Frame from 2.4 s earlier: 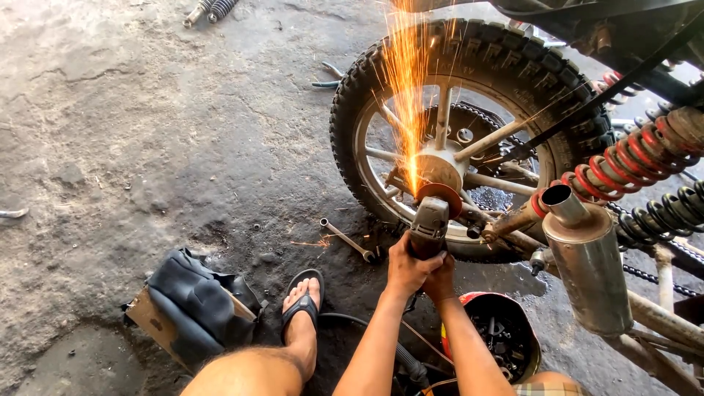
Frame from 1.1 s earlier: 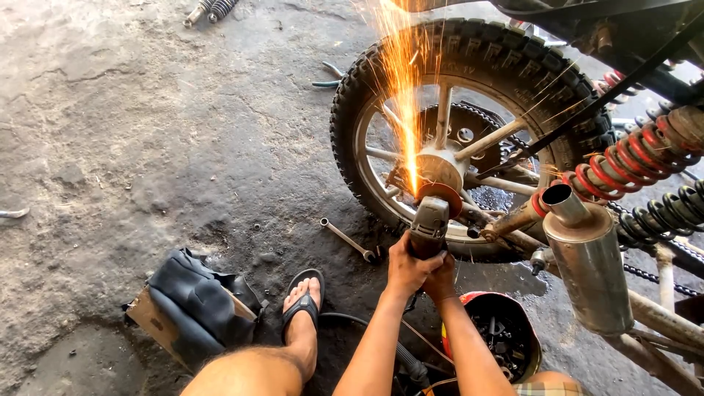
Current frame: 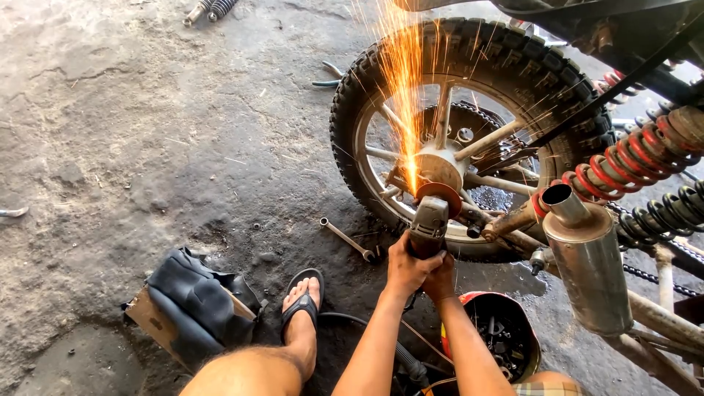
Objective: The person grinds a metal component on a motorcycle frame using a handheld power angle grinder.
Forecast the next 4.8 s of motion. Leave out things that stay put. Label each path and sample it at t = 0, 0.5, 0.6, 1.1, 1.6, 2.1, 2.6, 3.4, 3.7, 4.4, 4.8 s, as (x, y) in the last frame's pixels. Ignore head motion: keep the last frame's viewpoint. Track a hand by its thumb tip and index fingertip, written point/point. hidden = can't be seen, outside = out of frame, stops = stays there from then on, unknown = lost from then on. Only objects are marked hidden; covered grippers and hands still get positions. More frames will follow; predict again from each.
red and grey angle grinder: (430, 222) (430, 221) (430, 221) (430, 223) (431, 231) (432, 234) (423, 199) (465, 211) (458, 214) (487, 211) (477, 206)
steel combination wrench: (347, 239) (347, 239) (347, 239) (347, 239) (347, 239) (347, 239) (345, 224) (337, 218) (342, 229) (412, 207) (413, 207)
left hand: (443, 254)/(428, 233) (443, 254)/(429, 231) (443, 254)/(429, 231) (444, 254)/(429, 232) (446, 264)/(433, 240) (452, 267)/(438, 242) (364, 244)/(371, 244) (347, 233)/(333, 227) (347, 241)/(341, 239) (417, 213)/(426, 223) (412, 213)/(422, 232)
right hand: (413, 258)/(418, 246) (412, 257)/(421, 241) (413, 257)/(422, 241) (413, 256)/(421, 239) (413, 266)/(423, 248) (419, 265)/(433, 244) (407, 245)/(429, 217) (435, 262)/(457, 232) (436, 265)/(457, 227) (455, 270)/(480, 236) (447, 264)/(469, 232)

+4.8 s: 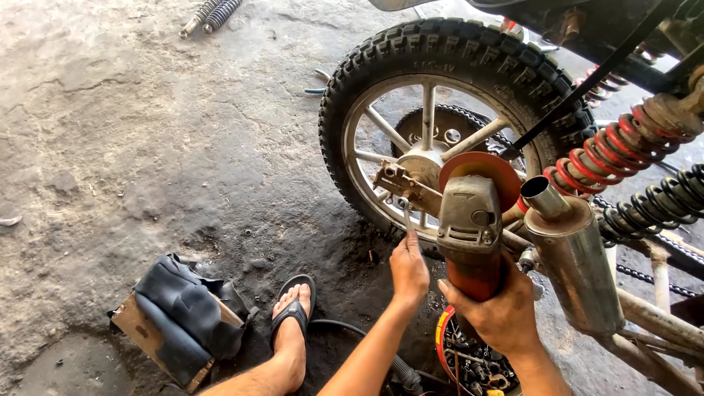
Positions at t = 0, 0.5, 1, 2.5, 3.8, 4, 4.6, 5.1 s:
red and grey angle grinder: (472, 228) (454, 213) (446, 213) (453, 225) (411, 254) (411, 257) (429, 244) (430, 240)
steel combination wrench: (409, 224) (394, 221) (380, 194) (388, 226) (375, 283) (365, 294) stops
left hand: (409, 230)/(421, 249) (395, 223)/(394, 230) (381, 198)/(365, 197) (387, 228)/(406, 238) (365, 274)/(368, 278) (382, 281)/(399, 277) (448, 275)/(429, 266) (447, 270)/(430, 258)
right hand: (442, 288)/(464, 254) (427, 273)/(448, 239) (420, 271)/(440, 239) (429, 289)/(448, 256) (401, 304)/(416, 278) (401, 300)/(417, 277) (428, 282)/(439, 263) (427, 276)/(437, 254)

